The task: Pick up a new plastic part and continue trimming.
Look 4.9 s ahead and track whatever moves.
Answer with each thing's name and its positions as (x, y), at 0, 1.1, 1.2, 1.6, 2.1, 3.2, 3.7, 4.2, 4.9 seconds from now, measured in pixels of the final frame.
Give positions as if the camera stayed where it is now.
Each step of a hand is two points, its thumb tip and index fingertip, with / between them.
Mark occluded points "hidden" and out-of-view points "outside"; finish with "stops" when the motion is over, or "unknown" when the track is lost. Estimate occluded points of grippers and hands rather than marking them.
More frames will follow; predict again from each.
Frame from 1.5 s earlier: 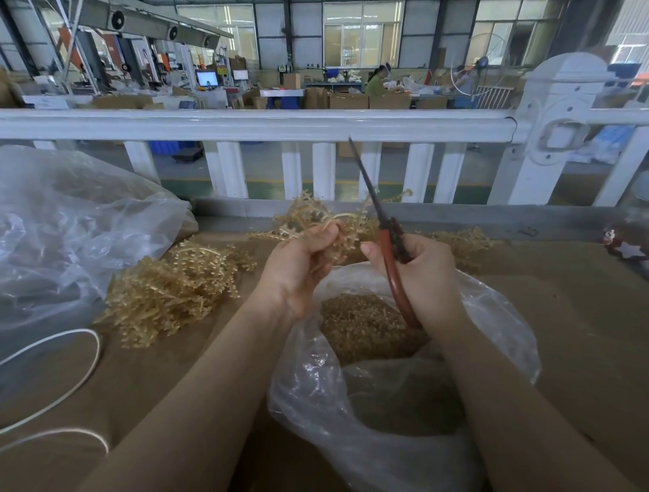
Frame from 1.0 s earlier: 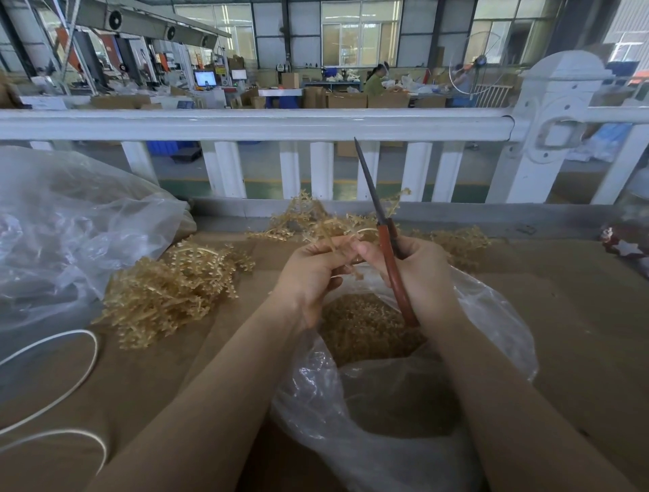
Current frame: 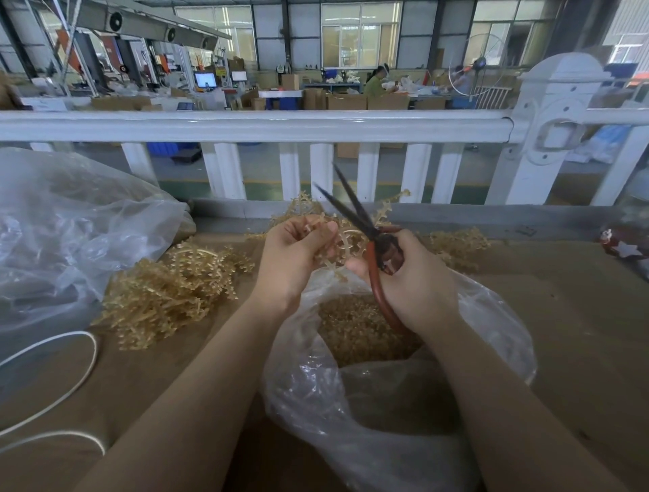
red-handled scissors: (377, 239) (370, 249) (370, 249) (370, 250) (370, 251) (366, 254) (375, 239) (387, 225) (411, 219)
gold plastic sprig: (347, 238) (340, 242) (340, 242) (337, 241) (331, 244) (315, 245) (319, 238) (345, 243) (359, 236)
left hand: (332, 225)/(334, 242) (327, 231)/(334, 238) (329, 229)/(333, 237) (330, 227)/(334, 232) (331, 234)/(335, 233) (321, 239)/(331, 231) (305, 223)/(312, 220) (330, 230)/(334, 227) (318, 227)/(331, 209)
right hand: (343, 257)/(373, 246) (341, 269)/(374, 255) (342, 269)/(376, 259) (343, 271)/(378, 262) (344, 271)/(377, 260) (342, 278)/(367, 259) (349, 257)/(361, 263) (362, 247)/(365, 265) (380, 239)/(379, 256)

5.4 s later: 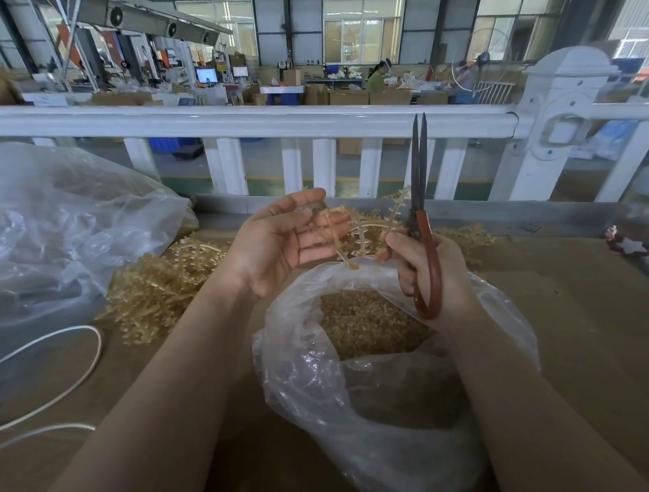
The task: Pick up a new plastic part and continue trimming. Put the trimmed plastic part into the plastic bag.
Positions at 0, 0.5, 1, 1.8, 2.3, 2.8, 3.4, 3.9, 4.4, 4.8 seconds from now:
red-handled scissors: (418, 215) (418, 214) (415, 214) (401, 218) (424, 205) (396, 217) (394, 218) (392, 218) (390, 219) (383, 226)
gold plastic sprig: (361, 228) (359, 228) (367, 233) (352, 243) (352, 229) (347, 228) (341, 218) (361, 223) (350, 199) (342, 173)
left hand: (310, 214)/(329, 197) (306, 213)/(327, 195) (359, 242)/(357, 251) (363, 259)/(356, 259) (344, 232)/(341, 241) (365, 238)/(359, 250) (366, 230)/(359, 240) (364, 243)/(371, 235) (362, 235)/(356, 207) (353, 218)/(342, 186)
right hand: (387, 235)/(383, 245) (386, 237)/(380, 242) (384, 237)/(378, 242) (372, 237)/(376, 249) (385, 224)/(394, 224) (359, 240)/(371, 239) (359, 247)/(375, 236) (360, 246)/(369, 236) (360, 243)/(372, 235) (359, 244)/(369, 243)

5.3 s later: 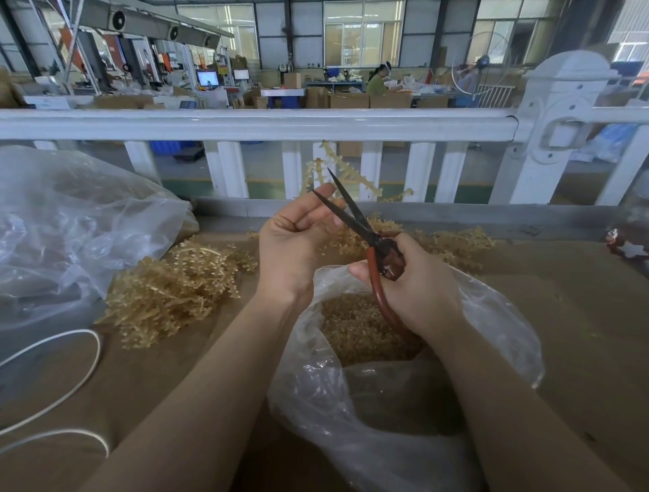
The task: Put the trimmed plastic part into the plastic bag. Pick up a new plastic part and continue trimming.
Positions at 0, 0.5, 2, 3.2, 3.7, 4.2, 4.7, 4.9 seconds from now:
red-handled scissors: (376, 242) (378, 242) (392, 223) (415, 228) (411, 229) (417, 223) (426, 215) (421, 214)
gold plastic sprig: (335, 175) (333, 173) (352, 202) hidden hidden hidden hidden hidden
gold plastic sprig: hidden hidden hidden hidden (356, 251) (370, 242) stops
left hand: (340, 220)/(333, 188) (342, 221)/(332, 189) (366, 244)/(360, 219) (354, 273)/(345, 245) (345, 250)/(345, 246) (348, 234)/(340, 243) (338, 236)/(341, 219) (377, 266)/(373, 258)
right hand: (348, 264)/(374, 257) (352, 262)/(383, 259) (364, 243)/(365, 245) (398, 241)/(398, 253) (394, 246)/(394, 256) (389, 230)/(386, 252) (392, 234)/(394, 240) (388, 235)/(392, 242)

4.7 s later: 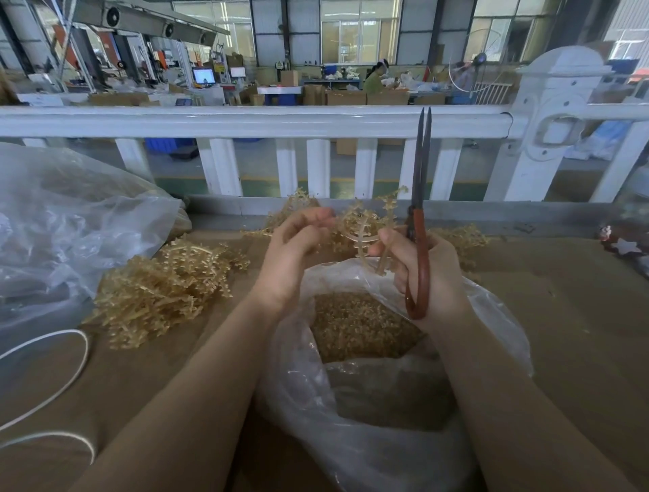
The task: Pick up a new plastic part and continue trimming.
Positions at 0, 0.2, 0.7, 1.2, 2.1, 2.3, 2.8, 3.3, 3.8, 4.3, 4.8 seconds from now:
red-handled scissors: (417, 212) (412, 212) (406, 212) (365, 245) (363, 246) (363, 247) (364, 246) (367, 237) (391, 222) (385, 222) (378, 229)
gold plastic sprig: (365, 233) (361, 236) (343, 227) (328, 210) (320, 206) (319, 206) (321, 206) (317, 212) (345, 221) (349, 214) (342, 215)
left hand: (329, 234)/(332, 217) (368, 264)/(364, 257) (333, 237)/(333, 240) (325, 231)/(327, 233) (322, 230)/(325, 226) (322, 229)/(325, 226) (323, 225)/(328, 222) (323, 223)/(331, 223) (346, 240)/(350, 238) (346, 233)/(355, 233) (333, 225)/(329, 222)
right hand: (383, 232)/(385, 238) (379, 233)/(383, 240) (373, 227)/(385, 229) (341, 261)/(373, 255) (337, 267)/(373, 256) (339, 268)/(373, 259) (340, 266)/(378, 259) (342, 254)/(363, 266) (365, 240)/(374, 260) (360, 245)/(366, 246) (348, 245)/(362, 243)

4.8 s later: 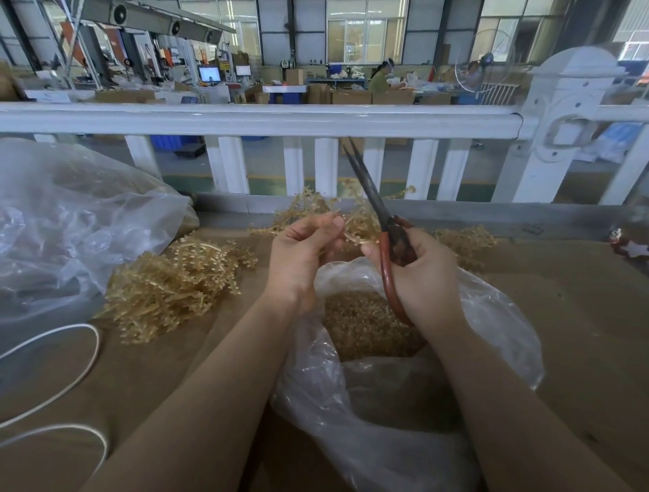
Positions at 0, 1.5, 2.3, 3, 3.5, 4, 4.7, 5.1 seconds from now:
red-handled scissors: (389, 228) (374, 247) (395, 226) (389, 232) (374, 249) stops
gold plastic sprig: (353, 213) (343, 213) (358, 226) (352, 233) (342, 228) (345, 228) stops
left hand: (344, 223)/(340, 220) (337, 227)/(334, 226) (354, 237)/(357, 241) (340, 226)/(350, 233) (326, 224)/(339, 220) (331, 228)/(347, 223) stops
right hand: (359, 244)/(373, 242) (349, 263)/(387, 263) (368, 240)/(375, 258) (362, 247)/(382, 242) (351, 261)/(385, 260) (350, 262)/(382, 256) (352, 264)/(372, 251) (352, 263)/(377, 258)

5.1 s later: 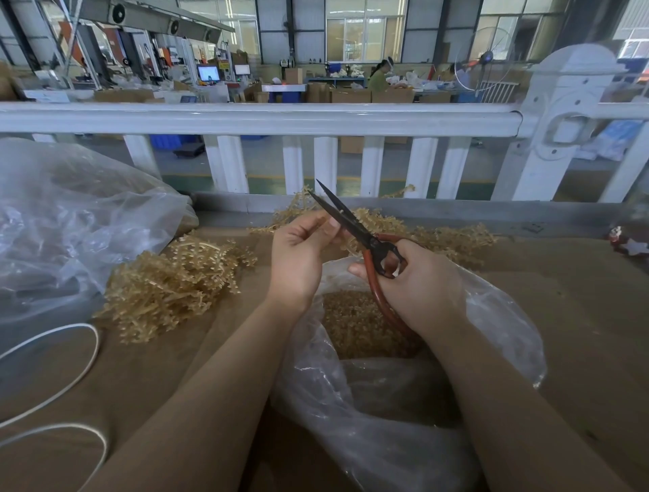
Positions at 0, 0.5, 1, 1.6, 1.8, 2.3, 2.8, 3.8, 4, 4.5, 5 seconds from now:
red-handled scissors: (373, 244) (368, 250) (398, 228) (397, 232) (395, 236) (395, 238) (396, 239) (393, 241) (389, 246) (392, 244) (420, 220)
gold plastic sprig: (348, 225) (338, 214) (328, 206) (333, 206) (246, 217) (189, 249) hidden hidden hidden hidden hidden
gold plastic sprig: hidden hidden hidden hidden hidden hidden hidden (348, 251) (348, 252) (282, 200) (349, 216)
left hand: (334, 223)/(346, 219) (315, 212)/(328, 217) (309, 204)/(319, 209) (306, 198)/(313, 196) (226, 200)/(236, 208) (182, 235)/(162, 216) (353, 270)/(367, 221) (353, 264)/(340, 253) (352, 264)/(350, 267) (293, 221)/(300, 215) (343, 241)/(339, 248)
right hand: (351, 262)/(376, 256) (348, 269)/(368, 269) (374, 242)/(387, 253) (375, 242)/(392, 255) (371, 243)/(392, 254) (370, 243)/(392, 256) (373, 242)/(397, 253) (370, 246)/(396, 260) (367, 254)/(395, 265) (375, 249)/(399, 259) (394, 225)/(394, 258)

